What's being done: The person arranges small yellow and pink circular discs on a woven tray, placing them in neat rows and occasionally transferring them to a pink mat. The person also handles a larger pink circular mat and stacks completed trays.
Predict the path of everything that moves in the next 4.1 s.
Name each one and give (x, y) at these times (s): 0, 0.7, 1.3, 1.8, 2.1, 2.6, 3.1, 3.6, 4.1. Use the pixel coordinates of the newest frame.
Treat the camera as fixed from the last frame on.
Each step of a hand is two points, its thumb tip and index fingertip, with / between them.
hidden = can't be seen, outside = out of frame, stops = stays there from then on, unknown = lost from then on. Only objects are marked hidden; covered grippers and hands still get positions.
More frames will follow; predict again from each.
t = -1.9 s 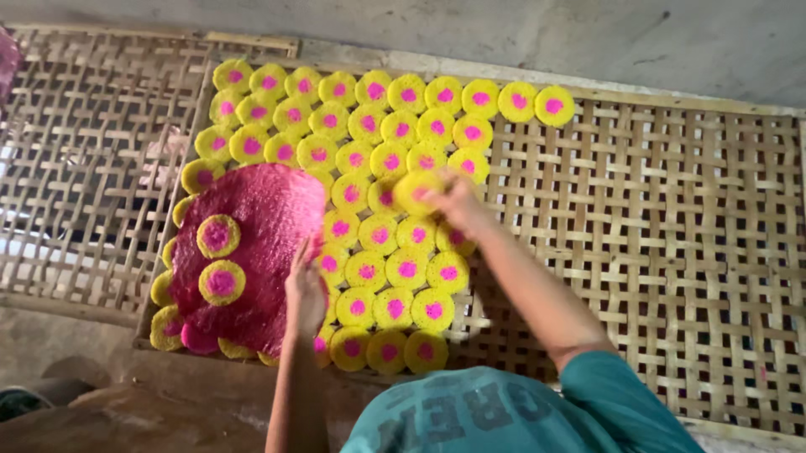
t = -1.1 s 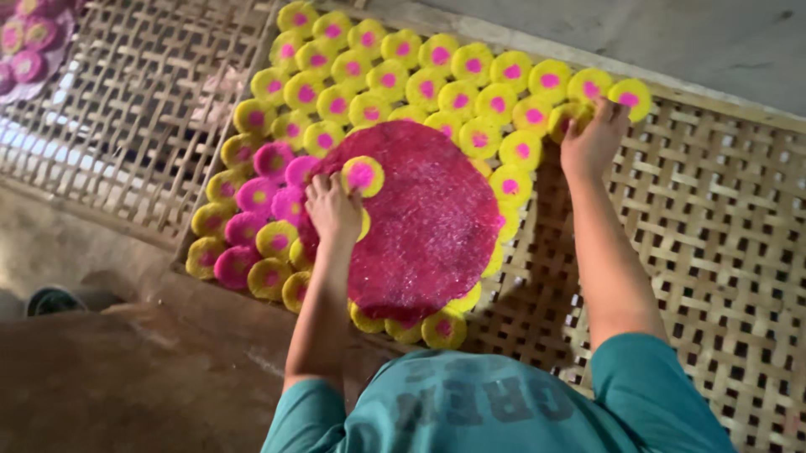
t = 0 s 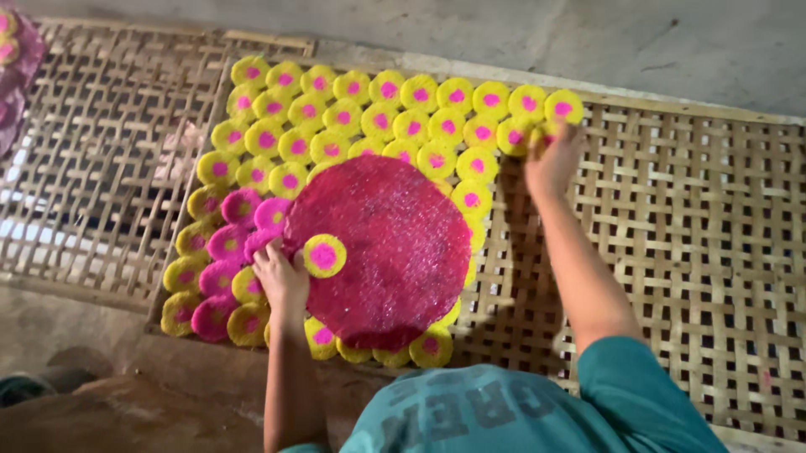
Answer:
round crimson-pink mat: (378, 249) (379, 249) (377, 261) (683, 195) outside outside hidden hidden hidden
yellow disc with pink center: (545, 136) (569, 154) (569, 154) (569, 154) (569, 154) hidden hidden hidden hidden
yellow disc with pink center: (324, 255) (450, 222) (515, 166) (520, 175) (525, 183) hidden hidden hidden hidden
left hand: (298, 250)/(272, 238) (304, 271)/(286, 259) (309, 282)/(304, 266) (489, 313)/(490, 286) (509, 338)/(508, 315) (463, 373)/(462, 349) outside outside/(111, 439) outside
right hand: (529, 144)/(549, 123) (464, 218)/(464, 214) (507, 165)/(524, 154) (788, 279)/(796, 255) outside outside (458, 294)/(479, 276) (294, 233)/(295, 220) (116, 149)/(120, 129)

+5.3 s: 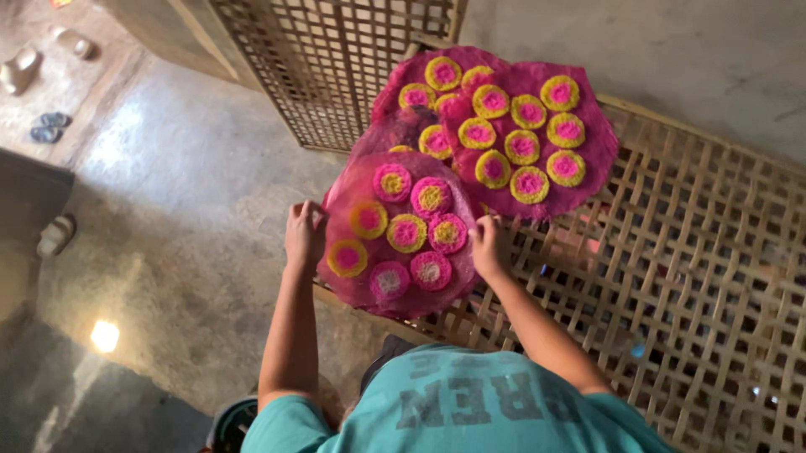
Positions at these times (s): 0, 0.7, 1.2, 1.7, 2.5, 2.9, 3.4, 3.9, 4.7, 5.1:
round purple-pink mat: (398, 233) (429, 206) (528, 155) (482, 135) outside outside outside stops
pink disc with yellow center: (447, 233) (472, 197) (571, 158) (682, 238) outside outside outside outside outside outside
pink disc with yellow center: (392, 182) (468, 139) (523, 107) (649, 179) outside outside outside outside outside outside
yellow disc with pink center: (405, 233) (433, 206) (529, 157) (473, 135) outside outside outside stops
yellow disc with pink center: (368, 219) (395, 193) (492, 140) (436, 115) outside outside outside (739, 251) stops
pink disc with yellow center: (431, 198) (505, 155) (558, 124) (677, 203) outside outside outside stops
pink disc with white center: (431, 271) (461, 247) (549, 194) (631, 264) outside outside (769, 363) stops
yellow disc with pink center: (346, 258) (373, 237) (472, 170) (426, 153) outside outside outside stops
pink disc with white center: (389, 279) (421, 263) (509, 197) (459, 182) outside outside outside outside stops
left hand: (324, 217)/(321, 211) (351, 183)/(353, 179) (450, 141)/(442, 130) (410, 106)/(410, 105) outside outside outside outside outside outside
right hand: (475, 228)/(482, 224) (508, 191)/(500, 183) (579, 174)/(597, 170) (537, 135)/(536, 132) outside outside outside outside outside outside

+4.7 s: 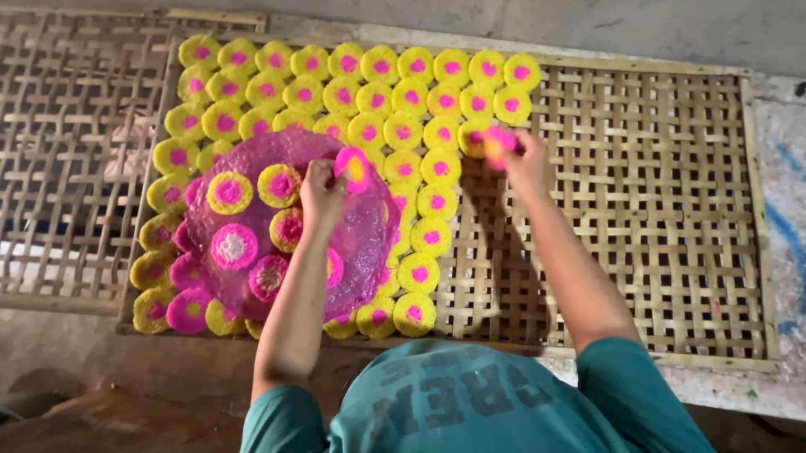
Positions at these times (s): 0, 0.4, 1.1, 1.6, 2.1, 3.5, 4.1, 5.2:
pink disc with yellow center: (499, 146) (487, 120) (539, 179) stops
pink disc with yellow center: (353, 170) (354, 159) (382, 152) (452, 176) (493, 200) stops
yellow disc with pink center: (288, 229) (288, 229) (288, 229) (288, 229) (288, 229) (488, 257) (487, 271) (487, 271)
yellow disc with pink center: (280, 185) (280, 185) (280, 185) (274, 196) (331, 188) (493, 236) stops
pink disc with yellow center: (330, 267) (330, 267) (330, 267) (330, 267) (330, 267) (345, 279) (464, 299) (472, 305)
pink disc with white center: (268, 277) (268, 277) (268, 277) (268, 277) (268, 277) (268, 277) (296, 272) (469, 316)
left hand: (346, 174)/(337, 168) (359, 175)/(350, 169) (386, 187)/(381, 179) (325, 182)/(306, 162) (345, 195)/(327, 186) (336, 276)/(319, 257) (310, 275)/(282, 255) (311, 245)/(303, 229)
right hand: (495, 152)/(500, 140) (516, 141)/(511, 124) (510, 103)/(525, 99) (463, 181)/(467, 164) (448, 206)/(439, 197) (491, 246)/(497, 229) (477, 291)/(480, 273) (470, 308)/(476, 289)

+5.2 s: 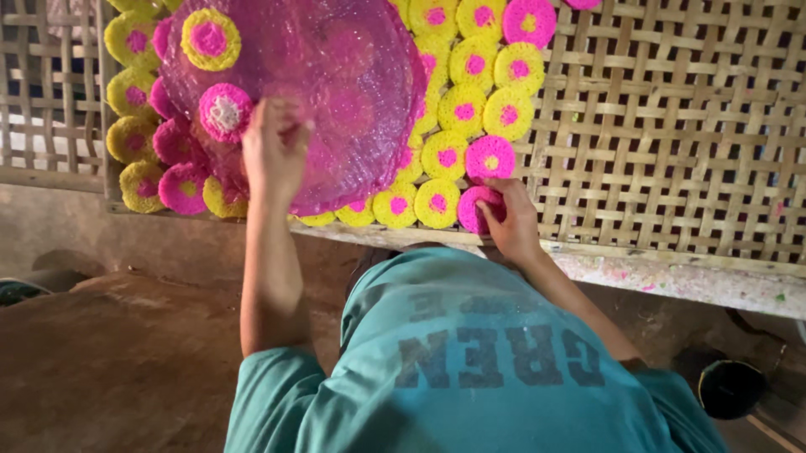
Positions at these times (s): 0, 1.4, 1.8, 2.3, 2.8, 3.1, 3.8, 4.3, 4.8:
round purple-pink mat: (296, 94) (296, 94) (354, 96) (389, 95) (361, 86) (360, 95) (619, 133) (753, 153) (753, 153)
pink disc with white center: (480, 209) (475, 234) stops
yellow disc with pink center: (210, 39) (552, 74) (563, 62) stops
pink disc with white center: (225, 112) (237, 141) (428, 121) (508, 133) (535, 116) (524, 114) (588, 127) stops
yellow disc with pink center: hidden hidden hidden hidden hidden hidden (332, 75) (412, 114) (546, 174)
yellow disc with pink center: hidden hidden hidden hidden hidden hidden (333, 140) (333, 140) (355, 153)
left hand: (304, 124)/(293, 104) (231, 144)/(210, 132) (345, 115)/(336, 91) (369, 156)/(336, 102) (357, 141)/(316, 89) (363, 132)/(333, 74) (336, 75)/(304, 46) (408, 139)/(399, 123) (356, 162)/(343, 127)
right hand: (480, 202)/(490, 180) (550, 68)/(565, 57) (449, 129)/(441, 117) (514, 132)/(510, 121) (550, 90)/(569, 68) (530, 66)/(553, 53) unknown

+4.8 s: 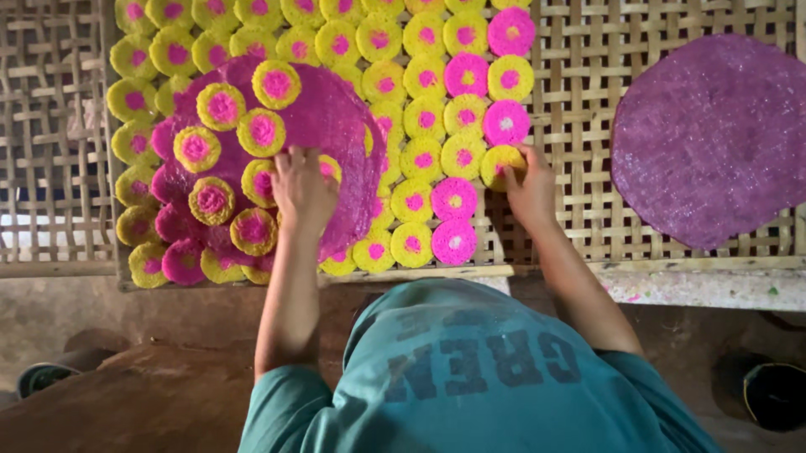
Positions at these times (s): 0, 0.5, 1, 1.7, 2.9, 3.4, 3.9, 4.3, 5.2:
round magenta mat: (275, 161) (275, 161) (275, 161) (275, 161) (258, 149) (396, 133) (389, 141) stops
yellow disc with pink center: (502, 167) (509, 142) (509, 142) (509, 142) (509, 142) hidden hidden hidden hidden
yellow disc with pink center: (324, 172) (465, 217) (512, 192) (491, 172) stops
yellow disc with pink center: (262, 182) (262, 182) (279, 175) (513, 231) (471, 179) stops
yellow disc with pink center: hidden (311, 212) (311, 212) (306, 201) outside outside stops
yellow disc with pink center: hidden hidden hidden hidden (325, 123) (445, 71) (448, 54) outside outside
yellow disc with pink center: hidden hidden hidden hidden hidden (389, 51) (391, 64) (421, 34) outside
yellow disc with pink center: hidden hidden hidden hidden hidden (406, 113) (403, 117) (403, 117) (391, 96)
yellow disc with pink center: hidden hidden hidden hidden hidden (331, 117) (323, 96) stops
yellow disc with pink center: hidden hidden hidden hidden hidden (351, 178) hidden hidden (331, 160)
left hand: (328, 181)/(312, 150) (422, 222)/(419, 191) (270, 177)/(264, 160) (314, 205)/(287, 170) (296, 110)/(304, 112) (465, 145)/(464, 113) (385, 79)/(371, 67) (414, 47)/(404, 33) (402, 89)/(389, 50)
right hand: (505, 165)/(515, 147) (482, 211)/(471, 200) (514, 194)/(530, 170) (513, 232)/(521, 203) outside outside (463, 51)/(460, 49) outside outside

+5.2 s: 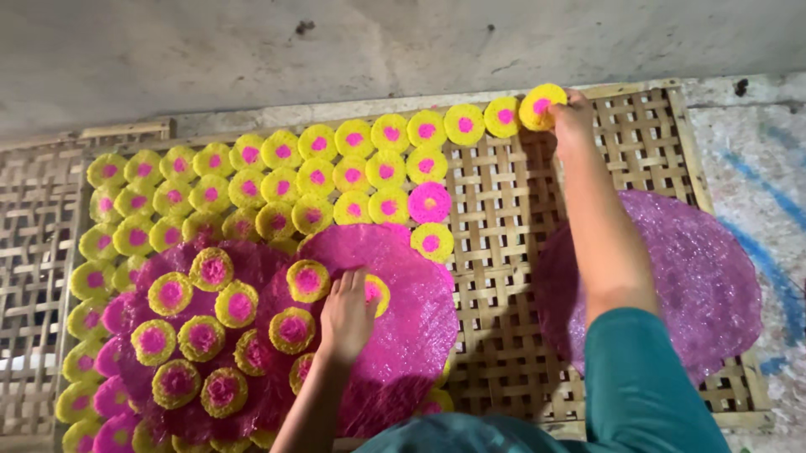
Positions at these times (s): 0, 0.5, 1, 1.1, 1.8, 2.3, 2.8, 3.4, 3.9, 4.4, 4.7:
round magenta mat: (371, 321) (371, 321) (371, 321) (371, 321) (371, 321) (371, 321) (371, 321) (377, 324) (400, 296) (397, 294) (396, 300)
yellow disc with pink center: (543, 107) (547, 127) stops
yellow disc with pink center: (371, 296) (400, 253) (581, 96) (578, 96) (585, 136) stops
yellow disc with pink center: (307, 279) (307, 279) (308, 274) (309, 271) (460, 198) (465, 189) stops
yellow disc with pink center: (292, 330) (292, 330) (292, 330) (292, 330) (292, 330) (302, 354) (477, 206) (500, 188) stops
yellow disc with pink center: (304, 374) (304, 374) (304, 374) (304, 374) (304, 374) (304, 374) (315, 379) (329, 385) (474, 272) (544, 163) (533, 182)
left hand: (379, 297)/(366, 263) (407, 263)/(397, 252) (311, 283)/(281, 267) (309, 288)/(281, 270) (385, 288)/(373, 258) (310, 342)/(300, 335) (345, 364)/(332, 328) (339, 356)/(330, 356) (387, 338)/(375, 312) (376, 330)/(353, 300) (378, 325)/(352, 295)
right hand: (546, 106)/(552, 93) (446, 201)/(439, 216) (580, 93)/(588, 82) (583, 96)/(591, 85) (468, 191)/(469, 175) (463, 189)/(472, 170) (488, 208)/(490, 202) (447, 240)/(446, 247) (478, 264)/(477, 249) (552, 156)/(559, 146) (443, 249)/(449, 248)

